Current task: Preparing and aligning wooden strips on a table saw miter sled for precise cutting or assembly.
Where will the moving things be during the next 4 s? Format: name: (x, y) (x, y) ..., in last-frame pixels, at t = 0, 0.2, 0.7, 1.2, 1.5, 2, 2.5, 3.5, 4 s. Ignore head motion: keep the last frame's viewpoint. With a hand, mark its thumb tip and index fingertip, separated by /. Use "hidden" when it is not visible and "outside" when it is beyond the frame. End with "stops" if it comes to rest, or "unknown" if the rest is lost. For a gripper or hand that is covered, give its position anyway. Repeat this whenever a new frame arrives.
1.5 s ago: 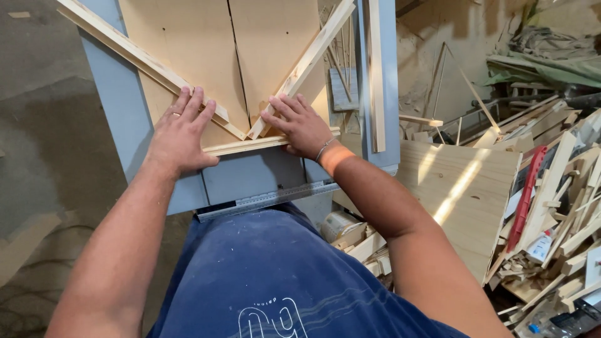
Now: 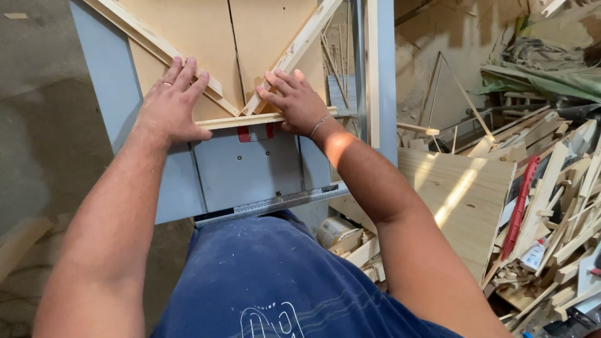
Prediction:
plywood miter sled: (231, 43) (230, 39) (230, 30) (226, 12) (227, 9) (226, 24) (230, 81) (236, 116) (220, 142)
pale wooden strip: (150, 38) (150, 35) (149, 26) (145, 7) (146, 4) (138, 18) (127, 62) (155, 114) (164, 143)
pale wooden strip: (298, 49) (298, 44) (300, 32) (301, 11) (300, 11) (302, 22) (310, 75) (307, 114) (290, 129)
left hand: (206, 135)/(207, 72) (206, 133)/(207, 70) (205, 124)/(206, 60) (205, 110)/(204, 50) (206, 114)/(195, 99) (202, 128)/(198, 113) (213, 176)/(209, 160) (232, 193)/(217, 176) (177, 151)/(187, 144)
right hand: (283, 124)/(258, 90) (283, 123)/(258, 87) (284, 114)/(258, 77) (283, 101)/(256, 63) (279, 100)/(256, 57) (269, 114)/(252, 76) (275, 162)/(262, 127) (266, 178)/(265, 154) (254, 172)/(256, 159)

